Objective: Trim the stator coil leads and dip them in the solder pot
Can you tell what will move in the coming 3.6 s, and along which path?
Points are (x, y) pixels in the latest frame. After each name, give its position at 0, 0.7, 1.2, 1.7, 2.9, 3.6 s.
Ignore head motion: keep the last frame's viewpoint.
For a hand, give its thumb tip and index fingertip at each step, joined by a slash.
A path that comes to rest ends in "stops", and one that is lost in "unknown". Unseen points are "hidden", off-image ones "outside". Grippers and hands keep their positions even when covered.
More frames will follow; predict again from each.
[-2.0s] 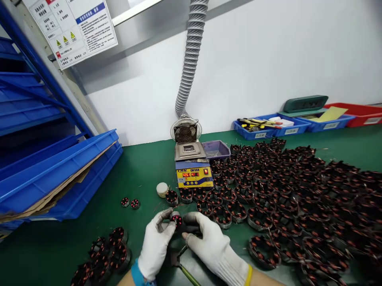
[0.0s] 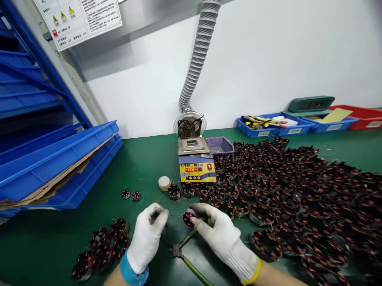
small copper-wound stator: (189, 218) (193, 134) (193, 135) (194, 133) (166, 197) (196, 140)
left hand: (169, 211)/(163, 225) (203, 260)/(194, 240) (210, 269)/(198, 248) (206, 270)/(196, 248) (160, 202)/(163, 195) (186, 237)/(189, 216)
right hand: (189, 218)/(188, 210) (190, 139)/(193, 134) stops

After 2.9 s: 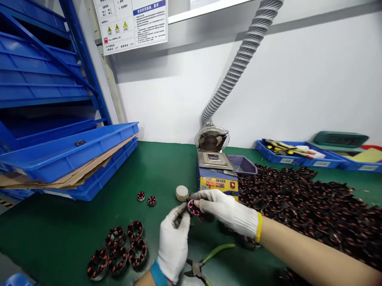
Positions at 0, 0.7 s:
small copper-wound stator: (194, 207) (219, 154)
left hand: (190, 211)/(189, 204) (210, 255)/(214, 233)

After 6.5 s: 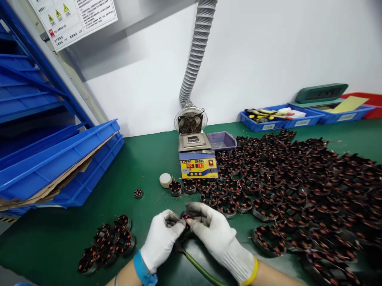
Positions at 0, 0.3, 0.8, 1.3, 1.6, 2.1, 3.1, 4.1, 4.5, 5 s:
small copper-wound stator: (186, 218) (185, 220) (186, 219) (186, 217) (187, 217) (191, 210) (193, 131) (191, 131) (190, 129) (154, 194)
left hand: (187, 220)/(177, 226) (189, 226)/(179, 233) (184, 220)/(177, 230) (185, 228)/(177, 231) (171, 220)/(168, 230) (175, 234)/(172, 253) (200, 257)/(196, 258) (200, 248)/(196, 248) (204, 258)/(198, 239) (152, 199)/(155, 191)
right hand: (187, 222)/(184, 208) (187, 222)/(185, 208) (188, 222)/(188, 207) (188, 220)/(189, 206) (189, 220)/(190, 206) (193, 211)/(192, 199) (192, 136)/(193, 132) (190, 136)/(190, 132) (187, 133)/(188, 129) (158, 192)/(157, 180)

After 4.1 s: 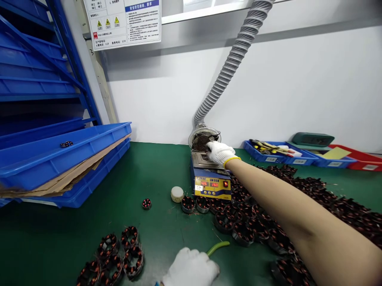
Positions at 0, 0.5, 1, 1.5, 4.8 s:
small copper-wound stator: (208, 149) (209, 146) (174, 206) (197, 173) hidden
left hand: (213, 276)/(207, 276) outside/(212, 265) (182, 213)/(176, 203) (174, 219)/(169, 205) (60, 149)/(52, 149)
right hand: (207, 153)/(206, 149) (206, 150)/(206, 146) (176, 205)/(172, 191) (196, 176)/(195, 170) unknown

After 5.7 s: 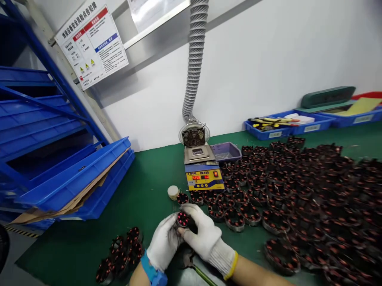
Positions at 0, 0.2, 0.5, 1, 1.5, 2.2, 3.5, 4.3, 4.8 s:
small copper-wound stator: (183, 219) (182, 222) (178, 220) (184, 222) (186, 215) (182, 219) (184, 216) (184, 220) (192, 204)
left hand: (177, 212)/(182, 216) (180, 216)/(183, 215) (179, 218)/(176, 213) (185, 224)/(181, 217) (170, 228)/(170, 220) (184, 234)/(176, 227) (178, 232)/(172, 237) (169, 223)/(167, 237) (169, 223)/(168, 239)
right hand: (184, 230)/(179, 210) (187, 231)/(179, 215) (181, 235)/(177, 211) (185, 224)/(181, 212) (183, 214)/(183, 206) (180, 216)/(180, 208) (181, 214)/(185, 206) (181, 222)/(182, 207) (186, 205)/(188, 192)

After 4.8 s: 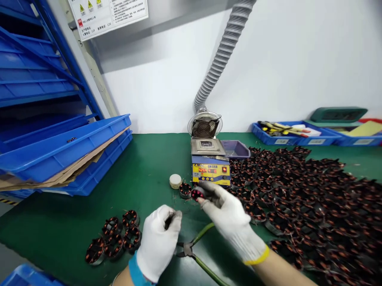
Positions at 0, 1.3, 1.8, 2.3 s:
small copper-wound stator: (198, 194) (211, 131) (189, 162) (211, 134)
left hand: (177, 212)/(174, 228) (216, 260)/(206, 239) (182, 210)/(181, 196) (188, 227)/(190, 209)
right hand: (197, 196)/(197, 181) (208, 137)/(209, 131) (190, 160)/(187, 153) (210, 140)/(209, 134)

